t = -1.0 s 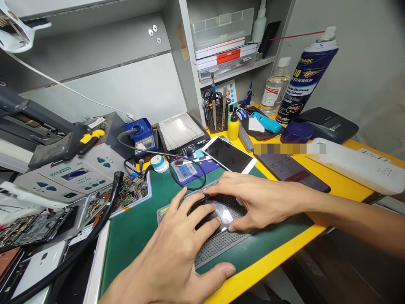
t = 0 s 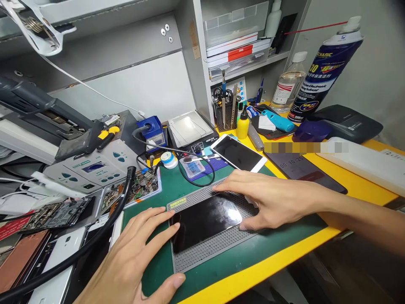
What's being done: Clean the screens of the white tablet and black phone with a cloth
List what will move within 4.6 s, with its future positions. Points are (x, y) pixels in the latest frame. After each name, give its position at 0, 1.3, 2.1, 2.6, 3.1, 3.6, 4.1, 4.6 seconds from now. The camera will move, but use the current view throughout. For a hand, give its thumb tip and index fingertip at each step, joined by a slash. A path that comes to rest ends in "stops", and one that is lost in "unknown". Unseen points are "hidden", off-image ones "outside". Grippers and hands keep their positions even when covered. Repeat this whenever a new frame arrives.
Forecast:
left hand: (174, 264)/(180, 227) (161, 250)/(181, 235) unknown
right hand: (245, 229)/(213, 190) (241, 220)/(215, 188) (243, 218)/(215, 187) (249, 215)/(219, 187) (244, 215)/(218, 187) (244, 217)/(217, 187) stops

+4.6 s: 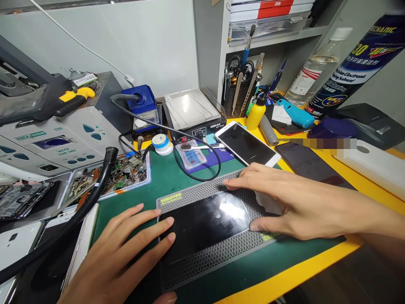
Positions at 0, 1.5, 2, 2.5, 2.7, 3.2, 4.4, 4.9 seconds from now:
left hand: (164, 273)/(179, 242) (126, 303)/(162, 257) (123, 302)/(159, 258) (127, 299)/(165, 259) (129, 299)/(166, 258) outside/(176, 253) (148, 300)/(186, 252) (161, 282)/(187, 248)

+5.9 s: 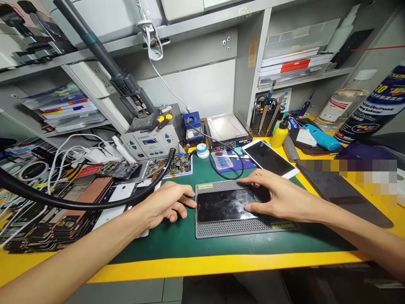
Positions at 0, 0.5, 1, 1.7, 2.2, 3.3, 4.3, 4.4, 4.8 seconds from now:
black phone: (227, 205) (227, 204) (229, 202) (232, 188) (223, 180) (224, 178) (221, 176) stops
left hand: (199, 192)/(193, 198) (195, 191)/(191, 196) (201, 187)/(197, 195) (223, 174)/(212, 171) (220, 163)/(214, 157) (216, 163)/(212, 155) (217, 166)/(219, 156) stops
right hand: (246, 207)/(239, 184) (245, 208)/(239, 184) (246, 208)/(239, 185) (251, 199)/(246, 192) (244, 191)/(239, 194) (240, 195)/(241, 196) (231, 191)/(246, 195) stops

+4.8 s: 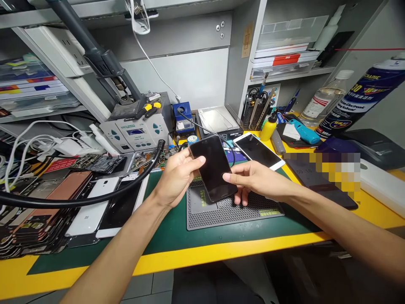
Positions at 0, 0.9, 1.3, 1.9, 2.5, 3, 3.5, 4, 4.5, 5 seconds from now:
right hand: (223, 179)/(236, 185) (223, 176)/(241, 184) (223, 177)/(239, 185) (229, 177)/(236, 185) (226, 179)/(242, 187) (225, 187)/(240, 190) stops

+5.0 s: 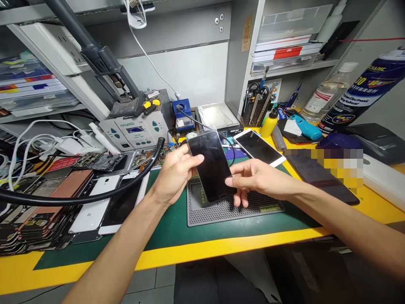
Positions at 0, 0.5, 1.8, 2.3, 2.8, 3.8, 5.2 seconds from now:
black phone: (211, 165) (212, 165) (213, 166) (213, 166) (213, 166) (213, 166) (201, 167)
left hand: (208, 159)/(210, 144) (210, 158)/(213, 144) (208, 149)/(213, 141) (207, 150)/(214, 139) (207, 148)/(211, 136) (208, 150)/(213, 138) (202, 152)/(208, 148)
right hand: (224, 186)/(239, 187) (226, 185)/(241, 186) (230, 192)/(225, 191) (229, 191)/(232, 191) (228, 188)/(241, 189) (229, 188)/(243, 191) (267, 184)/(276, 182)

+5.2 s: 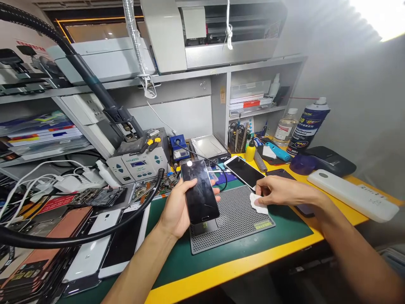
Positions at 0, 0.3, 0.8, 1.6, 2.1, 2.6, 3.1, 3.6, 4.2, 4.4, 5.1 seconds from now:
black phone: (200, 192) (198, 190) (196, 191) (196, 192) (201, 194) (208, 197) (202, 194) (200, 196) (204, 197) (203, 195) (187, 189)
small white cloth: (258, 203) (257, 202) (222, 182) (218, 202) (220, 201) (222, 187) (220, 205) (220, 206) (221, 199) (220, 206) (209, 214)
left hand: (200, 179)/(204, 175) (198, 178)/(200, 171) (197, 178)/(197, 169) (198, 179)/(198, 169) (204, 180)/(202, 168) (211, 184)/(209, 171) (204, 182)/(202, 172) (205, 182)/(204, 174) (207, 183)/(205, 172) (207, 182)/(204, 172) (188, 175)/(183, 164)
right hand: (255, 202)/(263, 199) (252, 202)/(262, 201) (218, 179)/(216, 180) (209, 202)/(222, 198) (211, 199)/(230, 198) (214, 183)/(232, 192) (212, 205)/(233, 209) (210, 205)/(236, 209) (211, 197)/(236, 199) (212, 205)/(235, 207) (200, 208)/(220, 234)

